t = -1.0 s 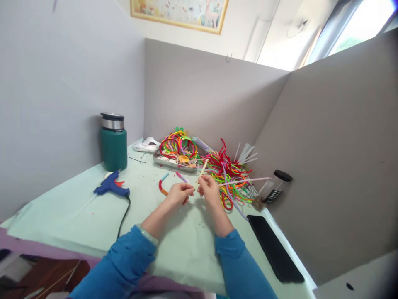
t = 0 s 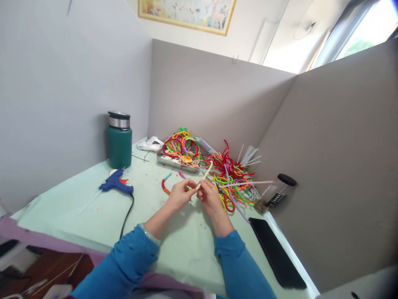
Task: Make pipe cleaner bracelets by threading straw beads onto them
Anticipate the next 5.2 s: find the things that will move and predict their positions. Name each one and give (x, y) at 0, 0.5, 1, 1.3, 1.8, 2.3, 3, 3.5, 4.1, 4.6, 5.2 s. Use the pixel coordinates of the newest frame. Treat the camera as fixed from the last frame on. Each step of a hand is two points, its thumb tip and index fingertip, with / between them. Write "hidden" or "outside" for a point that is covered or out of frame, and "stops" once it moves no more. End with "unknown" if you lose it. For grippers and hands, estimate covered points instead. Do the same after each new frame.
long pale yellow pipe cleaner: (206, 174) (205, 173) (205, 174) (205, 171) (217, 160) (229, 163) (224, 164) (220, 169) (239, 192) (235, 178) (235, 176)
left hand: (198, 190)/(196, 188) (197, 190)/(199, 189) (197, 191)/(199, 191) (196, 192)/(196, 194) (195, 191)/(193, 190) (192, 189)/(193, 193) (194, 191)/(195, 191) (195, 188)/(191, 193) (193, 182)/(190, 185) (191, 189)/(191, 191) (193, 186)/(190, 190)
right hand: (201, 180)/(201, 186) (199, 182)/(200, 187) (199, 182)/(200, 187) (197, 183)/(199, 188) (196, 182)/(198, 187) (196, 182)/(196, 186) (197, 183)/(198, 186) (196, 184)/(198, 187) stops

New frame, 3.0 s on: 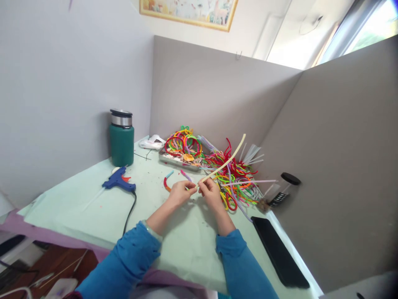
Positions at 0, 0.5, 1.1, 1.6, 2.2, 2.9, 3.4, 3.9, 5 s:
long pale yellow pipe cleaner: (226, 163) (222, 168) (241, 191) (237, 177) (237, 175) (234, 173) (235, 175) (224, 178) (210, 160)
red and yellow handled scissors: (228, 199) (228, 199) (228, 199) (228, 199) (228, 199) (228, 199) (228, 199) (228, 199) (211, 190)
left hand: (196, 189)/(196, 190) (197, 187)/(193, 191) (194, 180)/(191, 183) (193, 187)/(193, 189) (194, 184)/(192, 189) (197, 185)/(194, 190) (198, 186)/(193, 190) (193, 180)/(188, 185) (188, 175)/(185, 180)
right hand: (199, 182)/(200, 184) (198, 182)/(200, 185) (195, 182)/(195, 184) (196, 186)/(197, 190) (196, 184)/(197, 186) (197, 186)/(198, 189) (197, 185)/(198, 188) (199, 184)/(200, 187) (210, 180)/(209, 190)

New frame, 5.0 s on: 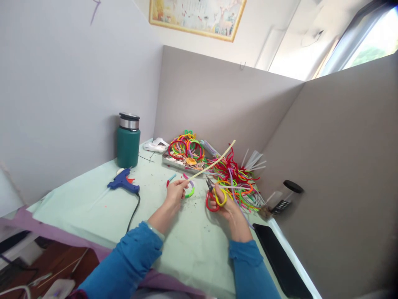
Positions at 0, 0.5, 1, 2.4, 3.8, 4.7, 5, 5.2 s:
long pale yellow pipe cleaner: (213, 164) (209, 161) (205, 162) hidden hidden hidden hidden hidden
red and yellow handled scissors: (214, 194) (212, 192) (209, 196) (204, 199) (216, 201) stops
small pale yellow pipe cleaner piece: hidden hidden hidden (193, 185) (199, 189) (195, 189) (178, 178) (141, 166)
left hand: (192, 179)/(188, 184) (192, 178)/(187, 184) (192, 178)/(188, 182) (193, 184)/(193, 188) (201, 187)/(197, 192) (199, 186)/(194, 190) (180, 178)/(175, 184) (145, 166)/(141, 171)
right hand: (213, 185)/(212, 194) (210, 193)/(208, 190) (203, 192)/(200, 192) (196, 193)/(196, 195) (201, 189)/(198, 187) (198, 189)/(195, 190) (186, 183)/(183, 180) (144, 186)/(146, 183)

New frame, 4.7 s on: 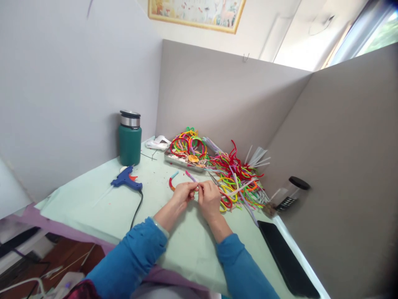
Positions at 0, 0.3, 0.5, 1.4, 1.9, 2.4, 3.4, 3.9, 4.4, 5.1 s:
blue hot glue gun: (125, 179) (125, 179) (125, 179) (189, 180) (177, 183) stops
small pale yellow pipe cleaner piece: (198, 186) (180, 175) (143, 163) (159, 172) (163, 175) stops
left hand: (201, 184)/(197, 187) (182, 175)/(177, 182) (147, 163)/(143, 169) (162, 169)/(158, 172) (164, 173)/(162, 175) stops
right hand: (201, 186)/(198, 188) (189, 180)/(185, 177) (147, 183)/(149, 181) (182, 182)/(181, 183) (173, 188)/(169, 194) (175, 187)/(173, 196) (174, 187)/(174, 202) stops

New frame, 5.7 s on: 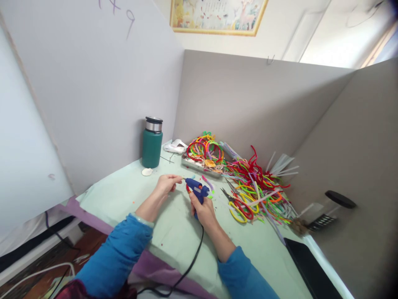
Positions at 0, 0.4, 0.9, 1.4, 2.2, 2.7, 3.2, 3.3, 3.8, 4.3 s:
multicolored pipe cleaner bracelet: (210, 197) (210, 197) (210, 197) (210, 197) (210, 197) (210, 197) (200, 200) (200, 199) (214, 175) (211, 179)
blue hot glue gun: (198, 188) (199, 188) (199, 188) (199, 188) (196, 189) (147, 183) stops
small pale yellow pipe cleaner piece: (183, 179) (183, 179) (184, 179) (184, 179) (183, 179) (142, 152) (183, 170) (193, 176) (203, 180) (209, 185)
left hand: (184, 177)/(181, 180) (185, 177)/(181, 180) (184, 177)/(181, 180) (184, 177)/(181, 180) (183, 177)/(181, 180) (142, 154)/(141, 155) (183, 170)/(182, 174) (196, 176)/(193, 180) (203, 180)/(203, 181) (207, 186)/(210, 184)
right hand: (191, 192)/(192, 210) (190, 191)/(190, 207) (190, 191)/(189, 206) (190, 192)/(187, 202) (189, 193)/(187, 204) (144, 192)/(154, 184) (212, 195)/(203, 193) (213, 199)/(207, 198) (214, 185)/(212, 186) (210, 187)/(208, 187)

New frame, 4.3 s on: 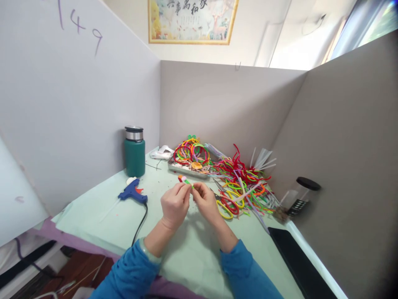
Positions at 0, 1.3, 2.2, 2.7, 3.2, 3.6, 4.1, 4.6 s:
left hand: (188, 188)/(192, 186) (189, 187)/(189, 188) (192, 186)/(190, 188) (184, 181)/(183, 188) (184, 181)/(182, 189) (186, 183)/(185, 191) (185, 182)/(184, 187) (195, 190)/(193, 191)
right hand: (192, 188)/(191, 188) (193, 189)/(194, 184) (193, 191)/(191, 194) (192, 193)/(191, 196) (191, 196)/(189, 191) (193, 191)/(190, 193) (194, 191)/(191, 188) (200, 189)/(196, 188)

